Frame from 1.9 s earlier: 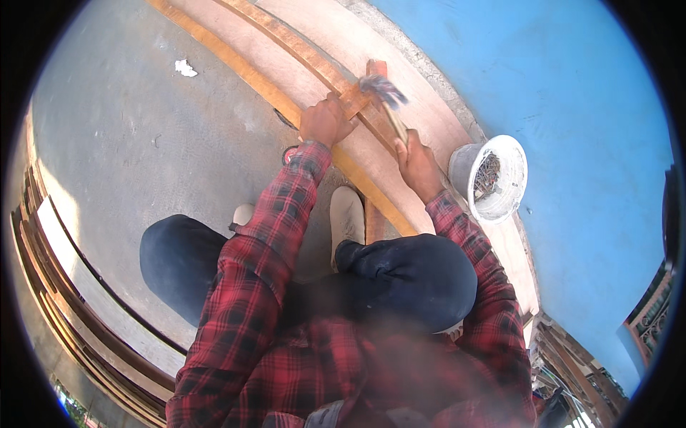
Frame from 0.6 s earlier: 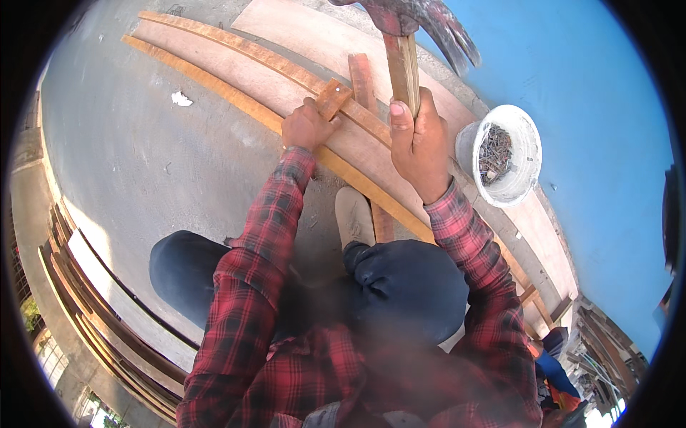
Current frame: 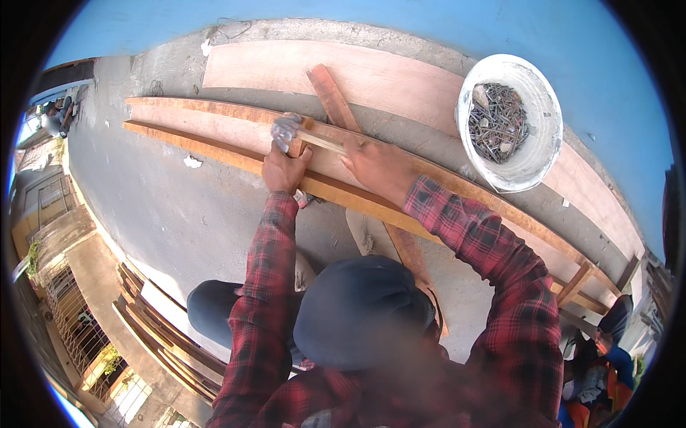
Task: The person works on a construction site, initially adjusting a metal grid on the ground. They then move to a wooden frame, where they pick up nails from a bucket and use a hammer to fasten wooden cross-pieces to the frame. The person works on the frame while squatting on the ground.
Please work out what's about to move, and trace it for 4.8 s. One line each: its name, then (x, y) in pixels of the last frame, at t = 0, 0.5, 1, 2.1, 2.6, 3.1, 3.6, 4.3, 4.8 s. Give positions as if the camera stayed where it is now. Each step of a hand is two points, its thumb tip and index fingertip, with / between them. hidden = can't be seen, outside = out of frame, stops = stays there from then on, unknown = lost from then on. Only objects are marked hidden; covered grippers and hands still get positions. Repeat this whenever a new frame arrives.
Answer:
claw hammer with wooden handle: (319, 141) (373, 91) (385, 104) stops
left hand: (307, 149)/(286, 148) (299, 154)/(281, 152) (293, 159)/(276, 150) (245, 220)/(237, 193) (230, 223)/(223, 201) (237, 215)/(232, 193) (234, 217)/(228, 196) (242, 216)/(239, 195) (235, 220)/(230, 198)
right hand: (343, 163)/(354, 146) (384, 110)/(392, 96) (499, 121)/(494, 108) (507, 130)/(499, 119) (482, 118)/(478, 116) (491, 126)/(496, 118) (498, 123)/(502, 121) (496, 122)/(502, 121) (502, 123)/(508, 120)

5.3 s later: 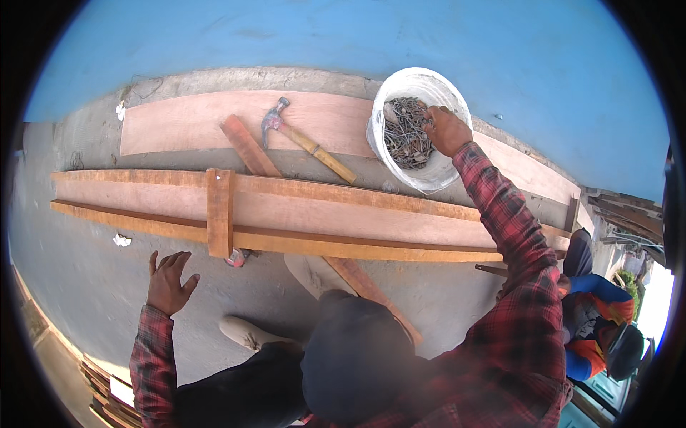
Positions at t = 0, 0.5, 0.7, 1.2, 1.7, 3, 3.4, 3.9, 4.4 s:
claw hammer with wooden handle: (304, 142) (304, 142) (304, 142) (304, 142) (304, 142) (322, 125) (304, 88) (264, 203) (262, 228)
small steel nail: hidden hidden hidden hidden hidden (208, 232) (206, 233) (219, 223) (220, 231)
left hand: (195, 278)/(186, 255) (194, 291)/(186, 269) unknown
right hand: (426, 126)/(429, 116) (441, 128)/(443, 124) (439, 120)/(444, 114) (409, 128)/(422, 122) (422, 126)/(424, 123) (309, 132)/(317, 115) (298, 102)/(303, 96) (251, 237)/(243, 216) (256, 265)/(245, 237)

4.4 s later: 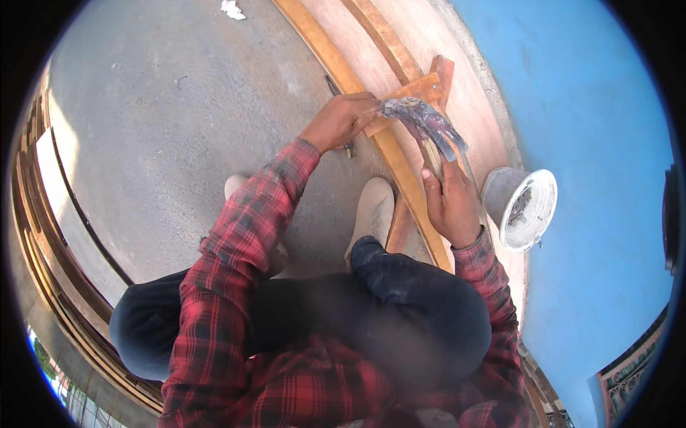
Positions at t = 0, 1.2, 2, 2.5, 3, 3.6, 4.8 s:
claw hammer with wooden handle: (432, 152) (434, 144) (469, 138) (480, 142) (460, 142) (467, 144) (441, 134)
left hand: (379, 115)/(382, 109) (377, 114)/(380, 106) (392, 128)/(380, 76) (375, 124)/(358, 92) (379, 124)/(363, 96) (369, 137)/(359, 93) (381, 127)/(367, 92)
right hand: (425, 173)/(435, 146) (427, 164)/(438, 143) (456, 159)/(457, 136) (466, 149)/(476, 128) (451, 150)/(460, 138) (456, 156)/(467, 142) (445, 161)/(445, 125)

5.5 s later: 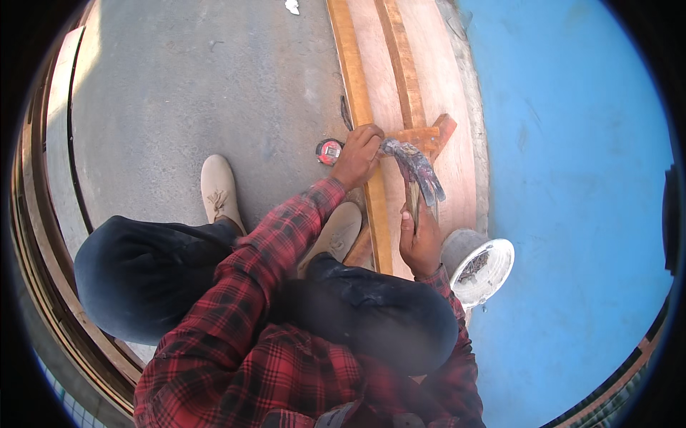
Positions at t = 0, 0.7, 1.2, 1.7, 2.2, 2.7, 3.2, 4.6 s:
claw hammer with wooden handle: (413, 190) (442, 195) (478, 212) (509, 227) (414, 204) (422, 193) (445, 203) (527, 240)
left hand: (382, 150)/(381, 142) (386, 159)/(378, 131) (377, 161)/(373, 129) (376, 161)/(367, 116) (379, 153)/(384, 129) (375, 150)/(384, 135) (379, 157)/(382, 131) (370, 160)/(366, 131)
right hand: (406, 213)/(411, 196) (428, 213)/(439, 191) (447, 221)/(451, 203) (471, 230)/(474, 207) (402, 222)/(405, 211) (408, 216)/(418, 205) (418, 216)/(430, 201) (492, 251)/(496, 215)

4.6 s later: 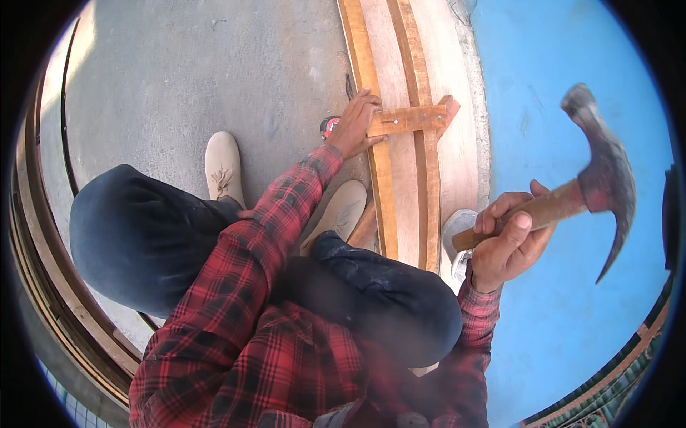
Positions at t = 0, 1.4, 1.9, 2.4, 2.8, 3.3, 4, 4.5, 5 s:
claw hammer with wooden handle: (557, 203) (516, 166) (496, 143) (481, 144) (483, 129) (427, 155) (484, 158) (502, 164) (557, 187)
right hand: (526, 213)/(524, 180) (487, 183)/(485, 175) (482, 158)/(470, 156) (468, 155)/(454, 163) (471, 145)/(462, 154) (433, 175)/(437, 170) (465, 183)/(460, 176) (472, 184)/(478, 174) (520, 195)/(512, 178)

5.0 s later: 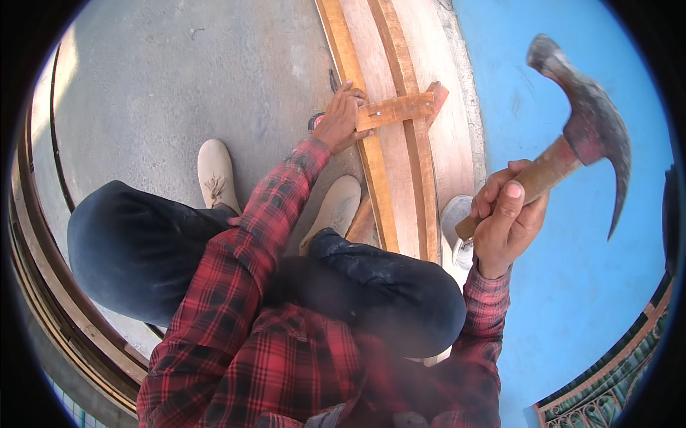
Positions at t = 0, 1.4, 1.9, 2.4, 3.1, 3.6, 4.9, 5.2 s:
claw hammer with wooden handle: (552, 166) (463, 139) (471, 138) (473, 130) (489, 193) (540, 238) (425, 143) (443, 165)
right hand: (512, 178)/(503, 161) (449, 172)/(453, 164) (456, 170)/(455, 162) (451, 165)/(455, 158) (453, 191)/(462, 172) (480, 205)/(486, 183) (422, 176)/(422, 176) (434, 197)/(442, 181)

